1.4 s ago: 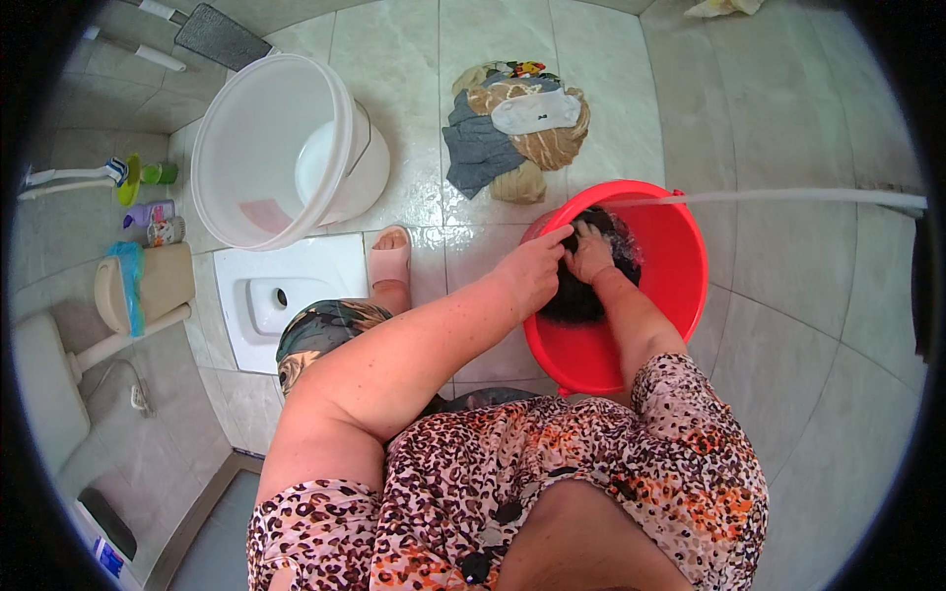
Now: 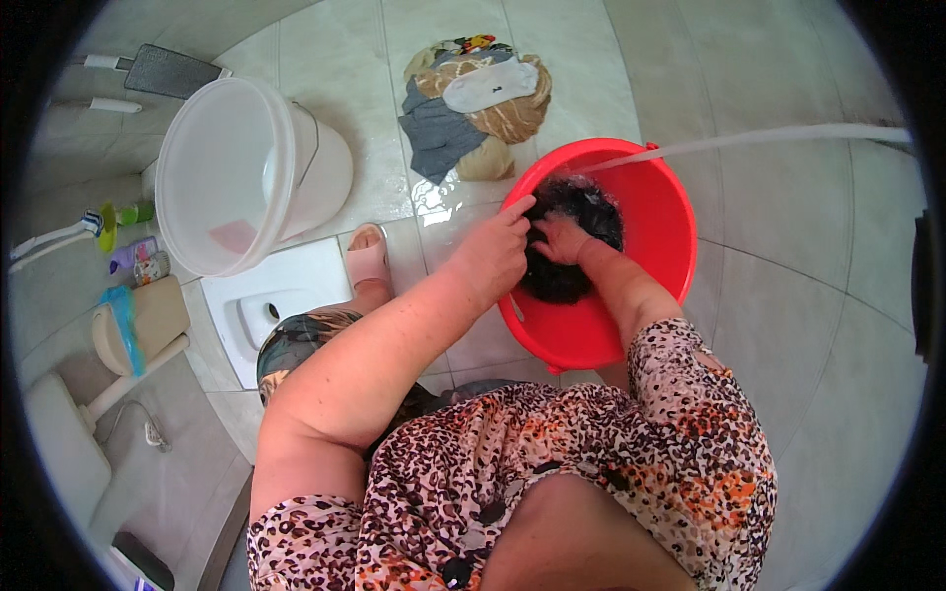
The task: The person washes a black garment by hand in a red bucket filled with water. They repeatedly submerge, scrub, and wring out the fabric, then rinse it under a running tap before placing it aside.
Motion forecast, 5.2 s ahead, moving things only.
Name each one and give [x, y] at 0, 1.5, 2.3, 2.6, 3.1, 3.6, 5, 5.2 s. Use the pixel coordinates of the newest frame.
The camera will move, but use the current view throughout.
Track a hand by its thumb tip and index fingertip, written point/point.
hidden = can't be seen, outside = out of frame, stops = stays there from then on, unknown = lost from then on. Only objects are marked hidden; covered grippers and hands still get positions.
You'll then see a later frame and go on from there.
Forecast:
black garment: [571, 242] [593, 217] [606, 207] [630, 179] [572, 228] [611, 207] [581, 209] [566, 211]
left hand: [504, 262]/[497, 259] [549, 232]/[551, 162] [555, 119]/[563, 122] [647, 69]/[658, 56] [587, 152]/[570, 116] [629, 124]/[622, 81] [576, 114]/[572, 111] [554, 116]/[551, 112]
right hand: [534, 247]/[528, 224] [666, 176]/[656, 158] [720, 178]/[700, 161] [691, 171]/[669, 159] [589, 211]/[587, 205] [622, 185]/[603, 157] [647, 169]/[619, 165] [617, 180]/[607, 187]

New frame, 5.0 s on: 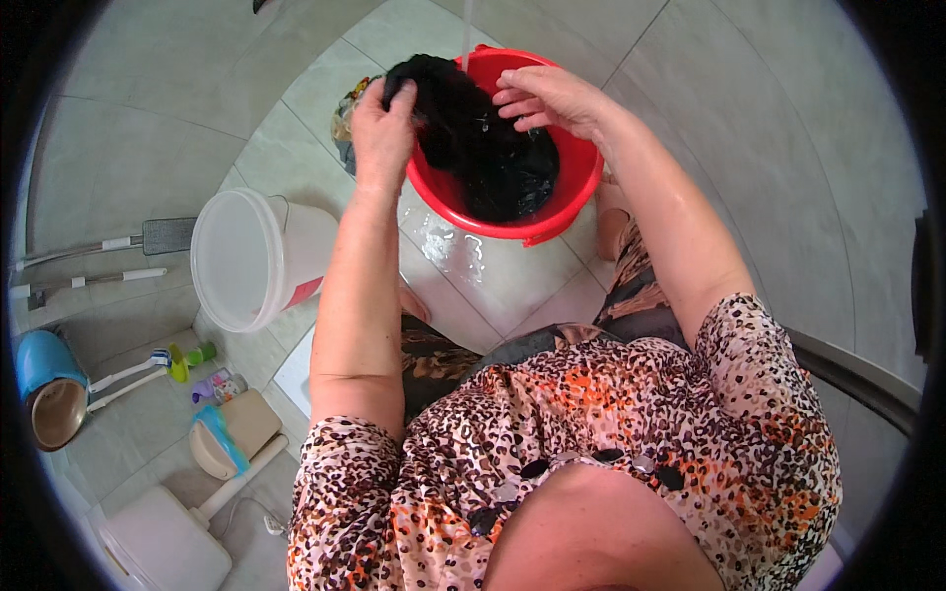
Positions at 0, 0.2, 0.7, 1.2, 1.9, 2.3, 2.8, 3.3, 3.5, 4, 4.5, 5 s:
black garment: [480, 142] [484, 153] [524, 168] [543, 160] [557, 72] [545, 28] [496, 136] [499, 182] [517, 191] [526, 212] [500, 186] [512, 175]
left hand: [411, 82]/[415, 81] [412, 94]/[414, 93] [486, 133]/[453, 112] [522, 136]/[497, 113] [554, 137]/[517, 93] [540, 124]/[506, 89] [426, 106]/[426, 93] [505, 173]/[503, 135] [524, 177]/[517, 149] [551, 189]/[546, 164] [486, 136]/[489, 127] [529, 166]/[514, 166]
right hand: [504, 72]/[498, 87] [513, 99]/[518, 111] [561, 217]/[565, 214] [580, 190]/[585, 191] outside unknown

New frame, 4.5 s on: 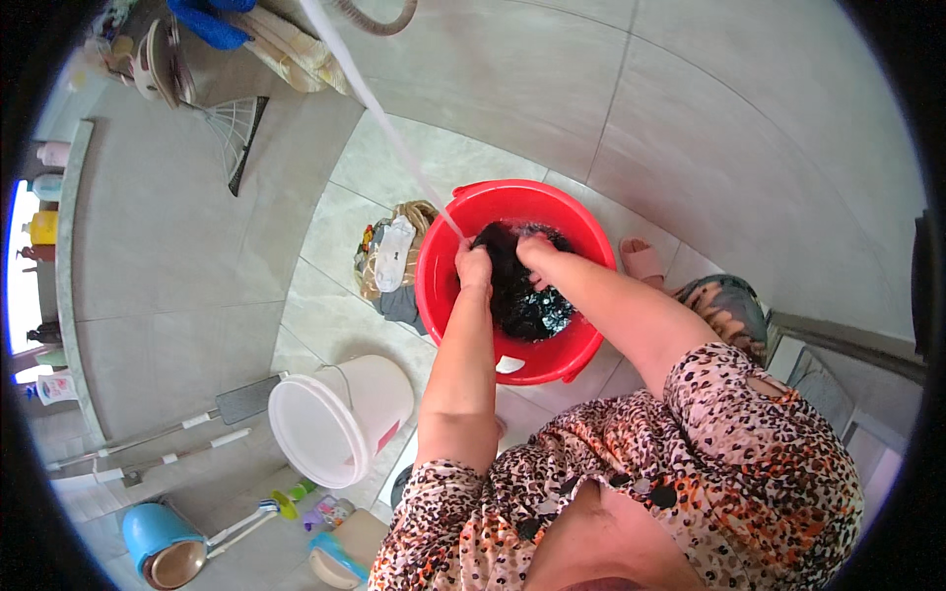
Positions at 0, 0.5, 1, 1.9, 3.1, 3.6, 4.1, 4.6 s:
black garment: [517, 281] [519, 276] [511, 286] [522, 303] [498, 287] [513, 299] stops
left hand: [487, 245]/[486, 234] [525, 267]/[514, 271] [500, 234]/[494, 249] [513, 274]/[500, 254] [439, 259]/[446, 253] [523, 295]/[516, 292] [488, 261]/[484, 273] [505, 291]/[492, 262]
right hand: [514, 241]/[525, 243] [507, 248]/[485, 261] [518, 239]/[507, 248] [516, 280]/[524, 278] [456, 247]/[446, 258] [478, 253]/[472, 268] [493, 254]/[480, 265] [508, 314]/[506, 303]

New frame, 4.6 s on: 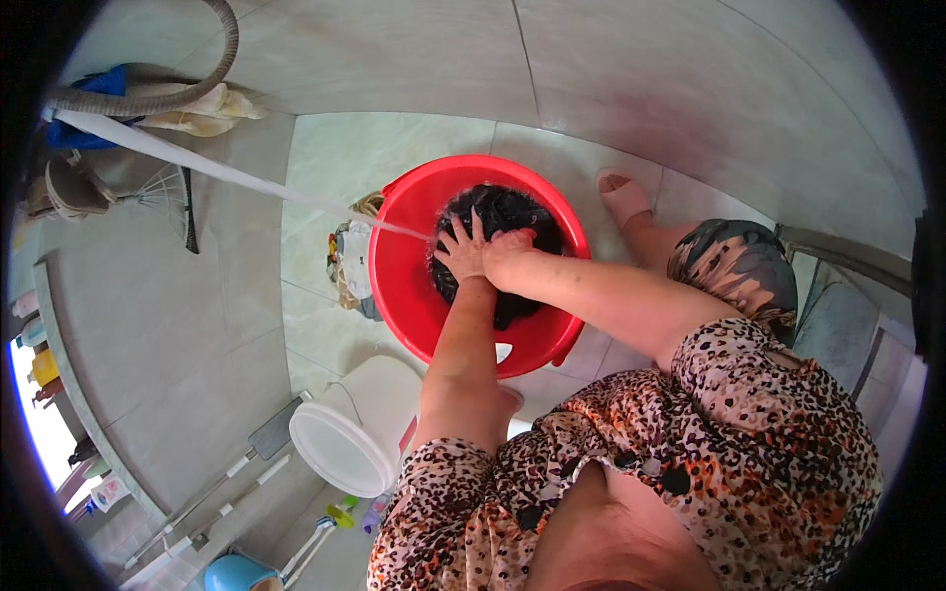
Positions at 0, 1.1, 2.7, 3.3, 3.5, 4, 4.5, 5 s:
black garment: [497, 251] [500, 254] [492, 257] [472, 250] [483, 260] [492, 258] [490, 262] [500, 266]
left hand: [493, 237]/[471, 211] [505, 222]/[495, 228] [449, 255]/[475, 261] [391, 242]/[398, 239] [442, 265]/[438, 249] [509, 269]/[503, 266] [451, 232]/[435, 218] [472, 235]/[459, 228]
right hand: [498, 265]/[494, 252] [466, 214]/[448, 239] [463, 219]/[439, 265] [445, 274]/[439, 257] [450, 320]/[448, 301] [457, 215]/[439, 233] [455, 231]/[458, 215] [472, 255]/[479, 237]

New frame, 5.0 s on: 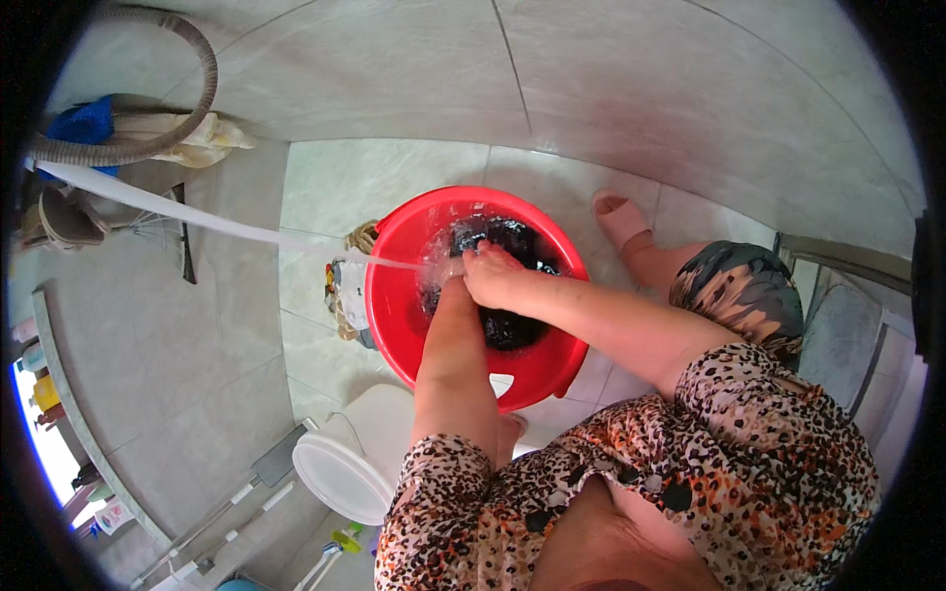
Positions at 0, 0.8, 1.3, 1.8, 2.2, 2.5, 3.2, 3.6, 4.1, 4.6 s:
black garment: [497, 281] [479, 288] [514, 267] [548, 272] [532, 262] [494, 253] [408, 232] [449, 239] [450, 257] [433, 209]
left hand: [468, 250]/[455, 243] [422, 265]/[409, 257] [518, 285]/[488, 240] [523, 237]/[506, 232] [514, 240]/[496, 224] [483, 255]/[446, 232] [419, 232]/[409, 227] [377, 249]/[378, 241] [420, 240]/[410, 239] [403, 236]/[398, 229]
right hand: [469, 273]/[474, 254] [442, 223]/[448, 216] [523, 282]/[490, 236] [520, 249]/[519, 223] [503, 233]/[504, 220] [432, 220]/[439, 212] [313, 158]/[337, 149] [434, 171]/[448, 163] [417, 205]/[414, 208] [359, 120]/[359, 128]

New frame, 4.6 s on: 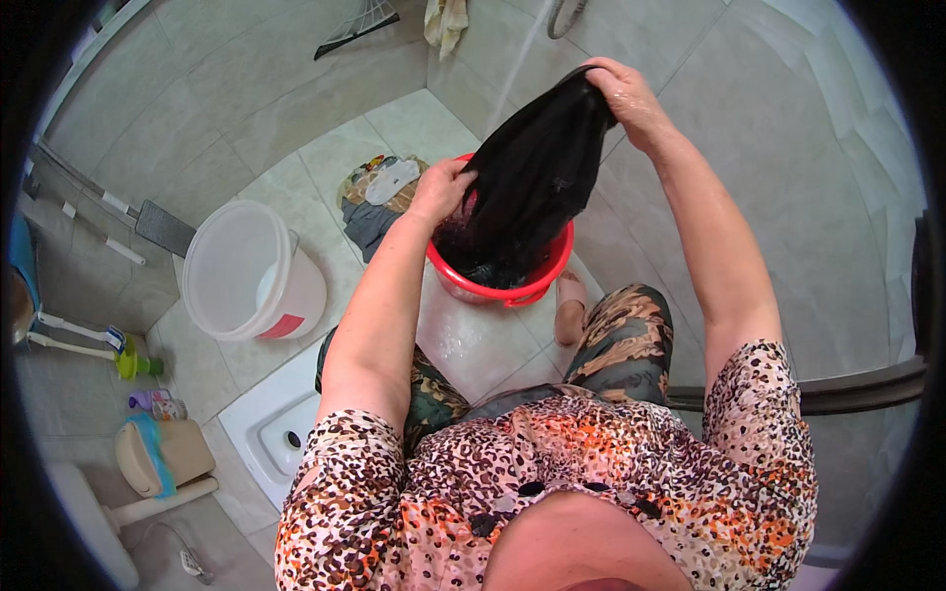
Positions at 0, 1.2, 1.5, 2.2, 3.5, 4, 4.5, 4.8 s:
black garment: [529, 177] [499, 209] [499, 196] [519, 237] [543, 257] [559, 176] [559, 172] [520, 225]
left hand: [472, 177]/[471, 171] [508, 171]/[490, 145] [511, 134]/[511, 132] [464, 141]/[455, 132] [510, 284]/[502, 264] [541, 229]/[495, 159] [523, 163]/[519, 149] [520, 172]/[515, 166]
right hand: [588, 73]/[576, 78] [524, 140]/[497, 145] [503, 203]/[516, 134] [551, 205]/[528, 171] [557, 218]/[563, 227] [607, 112]/[572, 114] [633, 152]/[588, 151] [543, 230]/[563, 216]

